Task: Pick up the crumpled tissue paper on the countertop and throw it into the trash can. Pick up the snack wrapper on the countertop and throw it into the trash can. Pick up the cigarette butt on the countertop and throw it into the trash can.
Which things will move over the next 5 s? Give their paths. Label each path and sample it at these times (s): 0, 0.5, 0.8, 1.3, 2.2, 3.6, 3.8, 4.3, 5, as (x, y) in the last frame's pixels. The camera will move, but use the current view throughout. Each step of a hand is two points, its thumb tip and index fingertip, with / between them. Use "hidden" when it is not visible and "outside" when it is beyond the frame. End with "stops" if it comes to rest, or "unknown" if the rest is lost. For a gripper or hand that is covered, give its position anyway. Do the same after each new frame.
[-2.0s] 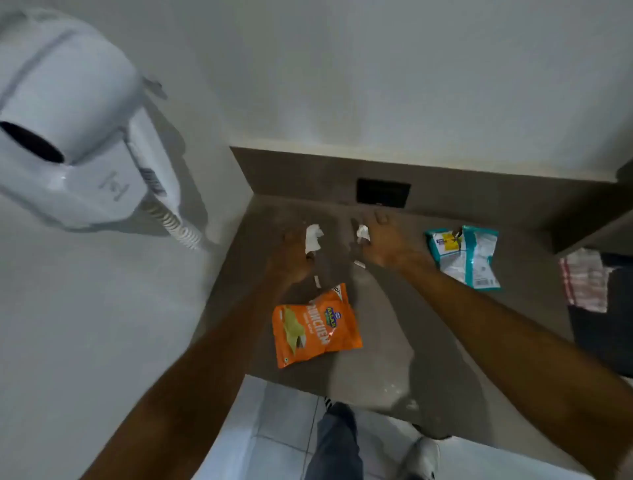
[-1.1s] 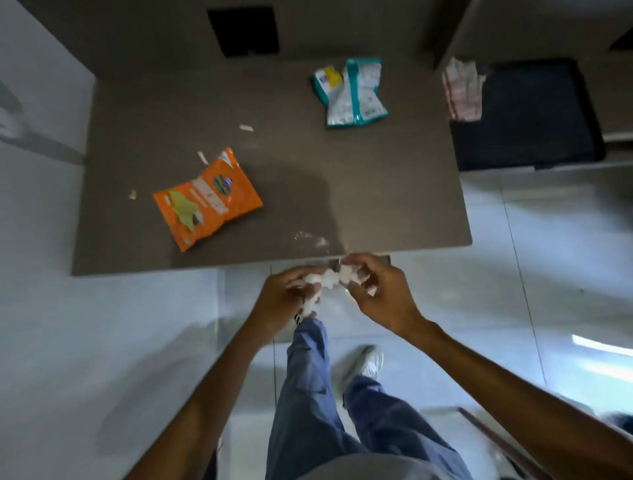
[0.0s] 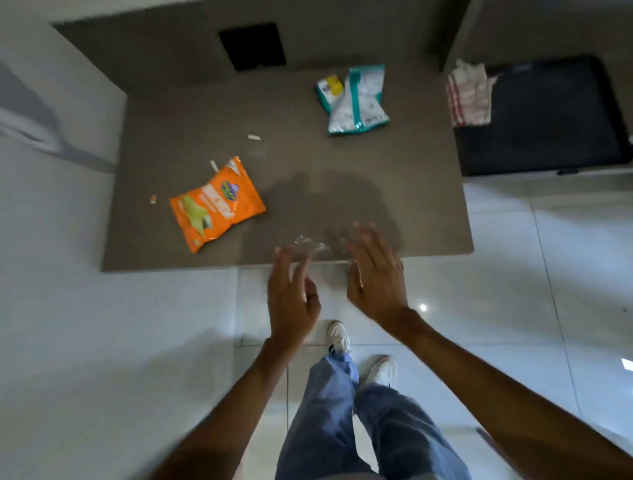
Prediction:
orange snack wrapper: (217, 204) (218, 207) (219, 187) (347, 284) (372, 267) (378, 278) stops
teal and white snack wrapper: (354, 100) (348, 98) (347, 102) (378, 294) (389, 265) hidden hidden hidden hidden
white cigarette butt: (254, 138) (254, 138) (254, 138) (254, 138) hidden hidden (270, 192) hidden hidden
left hand: (303, 281)/(304, 254) (237, 221)/(222, 186) (244, 214)/(208, 183) (378, 307)/(371, 307) (374, 278)/(365, 268) (185, 203)/(190, 196) (227, 236)/(232, 219) (366, 308)/(366, 299) (390, 305)/(387, 285)
right hand: (356, 264)/(349, 235) (338, 138)/(339, 115) (352, 160)/(351, 117) (387, 311)/(377, 306) (386, 282)/(387, 272) (232, 176)/(231, 174) (274, 200)/(271, 195) (396, 308)/(390, 305) (418, 302)/(406, 284)

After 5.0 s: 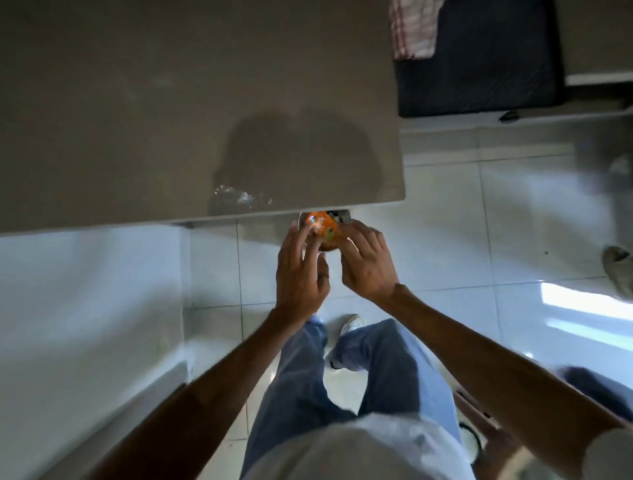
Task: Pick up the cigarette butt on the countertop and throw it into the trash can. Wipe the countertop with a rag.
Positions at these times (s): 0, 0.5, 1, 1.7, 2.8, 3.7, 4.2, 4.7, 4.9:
orange snack wrapper: (322, 226) (322, 226) (322, 226) (322, 226) (276, 242) (219, 249) (202, 260) (191, 250) (182, 252)
red and white checked rag: (415, 27) (415, 27) outside (362, 144) (362, 144) (203, 183) (159, 212) (274, 126) (225, 78)
round metal trash can: (325, 227) (325, 227) (325, 227) (325, 227) (273, 251) (212, 251) (192, 258) (184, 251) (176, 251)
left hand: (320, 257)/(318, 237) (342, 77)/(320, 37) (343, 76)/(322, 43) (320, 287)/(302, 261) (277, 276)/(274, 260) (199, 270)/(192, 252) (180, 280)/(173, 259) (171, 276)/(162, 252) (162, 285)/(154, 256)
right hand: (349, 252)/(337, 235) (412, 45)/(425, 14) (414, 30)/outside (337, 280)/(330, 251) (294, 240)/(277, 219) (207, 224)/(165, 176) (153, 229)/(130, 203) (222, 127)/(258, 106) (179, 106)/(200, 65)

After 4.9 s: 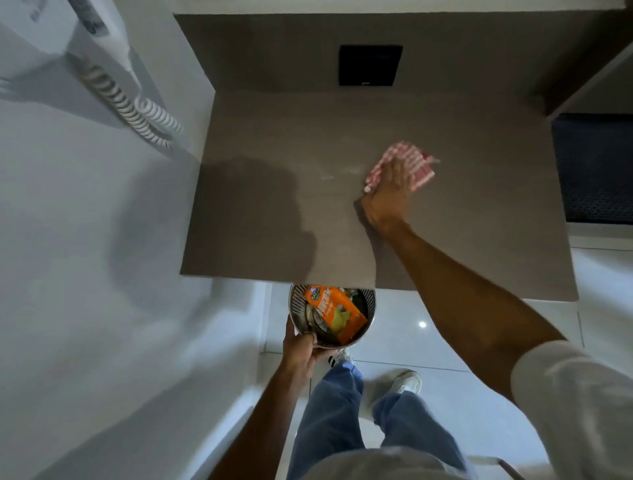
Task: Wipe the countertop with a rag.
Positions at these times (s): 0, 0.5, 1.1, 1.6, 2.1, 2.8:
orange snack wrapper: (335, 312) (341, 328) (434, 355) (444, 335) (424, 306) (514, 325)
teal and white snack wrapper: (353, 296) (393, 316) (450, 344) (458, 326) hidden hidden
red and white checked rag: (402, 168) (301, 272) (516, 238) (525, 261) (525, 261) (520, 243)
round metal trash can: (332, 311) (334, 323) (431, 353) (446, 334) (425, 305) (518, 320)
left hand: (317, 343)/(306, 311) (320, 346)/(304, 314) (416, 383)/(401, 353) (427, 353)/(410, 328) (410, 313)/(401, 302) (536, 261)/(528, 257)
right hand: (371, 190)/(394, 160) (322, 302)/(300, 277) (517, 285)/(515, 248) (471, 347)/(483, 322) (441, 314)/(448, 309) (553, 262)/(563, 258)

